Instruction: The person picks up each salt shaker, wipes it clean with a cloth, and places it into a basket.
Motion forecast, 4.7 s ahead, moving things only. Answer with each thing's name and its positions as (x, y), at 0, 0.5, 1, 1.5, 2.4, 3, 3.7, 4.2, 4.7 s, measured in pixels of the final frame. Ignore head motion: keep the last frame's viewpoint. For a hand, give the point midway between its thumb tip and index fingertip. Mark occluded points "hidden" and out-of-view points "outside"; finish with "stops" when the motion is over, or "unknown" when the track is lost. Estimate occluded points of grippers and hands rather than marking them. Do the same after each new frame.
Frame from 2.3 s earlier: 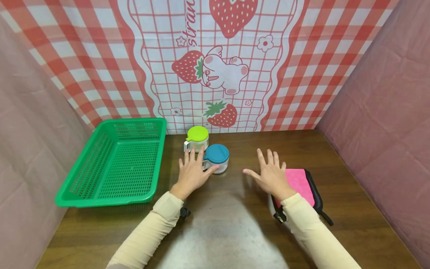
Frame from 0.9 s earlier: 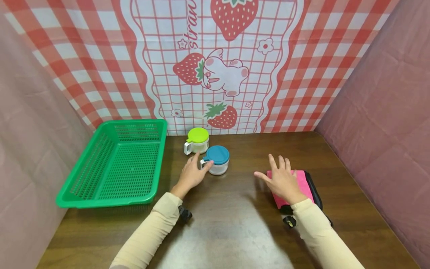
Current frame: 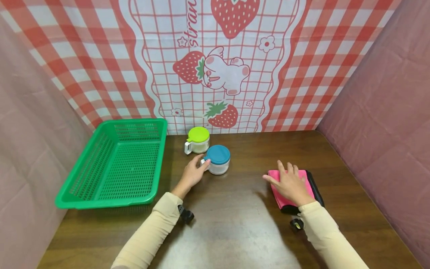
pink cloth with black edge: (293, 189) (293, 189) (293, 189) (288, 186) (290, 186) (291, 185) (291, 187) (287, 191) (284, 189)
right hand: (275, 167) (281, 172) (288, 177) (287, 181) (288, 181) (286, 183) (286, 182) (284, 183) (280, 182)

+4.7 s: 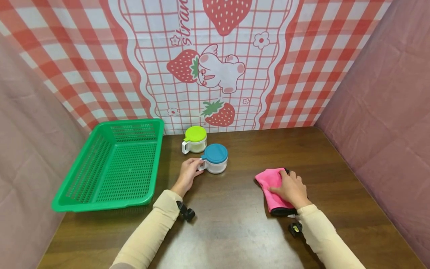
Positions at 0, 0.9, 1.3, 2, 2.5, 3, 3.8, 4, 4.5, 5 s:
pink cloth with black edge: (274, 189) (281, 185) stops
right hand: (278, 180) (287, 177) stops

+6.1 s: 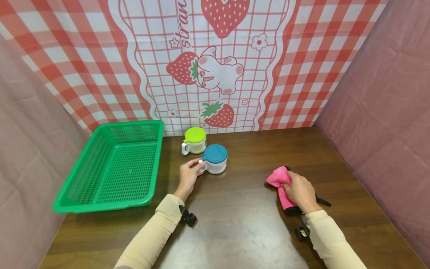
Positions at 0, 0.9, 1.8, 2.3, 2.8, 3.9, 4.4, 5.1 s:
clear salt shaker with blue lid: (215, 158) (215, 155) (215, 151) (215, 150) (214, 149) stops
pink cloth with black edge: (282, 186) (282, 182) (278, 176) (275, 173) (273, 168) (260, 165) (253, 164) (243, 166)
left hand: (209, 160) (207, 157) (207, 153) (206, 152) (205, 150) stops
right hand: (287, 178) (287, 173) (283, 164) (280, 161) (278, 158) (264, 151) (257, 151) (246, 153)

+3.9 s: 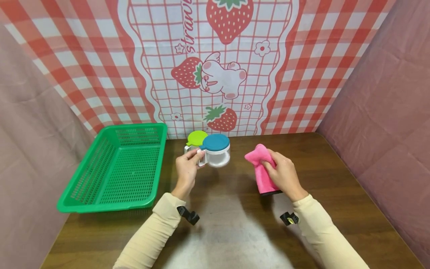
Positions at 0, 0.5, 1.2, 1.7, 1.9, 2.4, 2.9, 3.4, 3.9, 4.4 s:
pink cloth with black edge: (262, 169) (255, 168) (245, 169) (239, 169) (237, 170) (234, 170) (226, 173) (226, 178) (230, 180) (224, 176)
right hand: (266, 155) (259, 155) (248, 157) (242, 158) (240, 159) (238, 156) (232, 163) (231, 169) (236, 172) (232, 165)

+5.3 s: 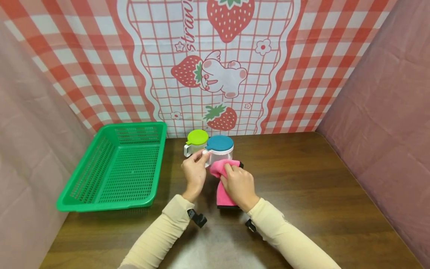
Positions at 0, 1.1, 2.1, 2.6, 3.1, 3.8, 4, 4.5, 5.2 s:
clear salt shaker with blue lid: (220, 149) (218, 148) (217, 149) (215, 150) (217, 149) (217, 150) (216, 150) (218, 156) (217, 158)
pink cloth with black edge: (223, 180) (230, 175) (229, 179) (230, 183) (228, 183) (232, 177) (234, 176) (240, 176) (241, 175)
left hand: (213, 150) (211, 152) (209, 152) (207, 152) (209, 153) (208, 153) (207, 154) (207, 156) (205, 157)
right hand: (229, 172) (236, 159) (234, 163) (234, 166) (233, 166) (236, 162) (237, 161) (241, 159) (242, 159)

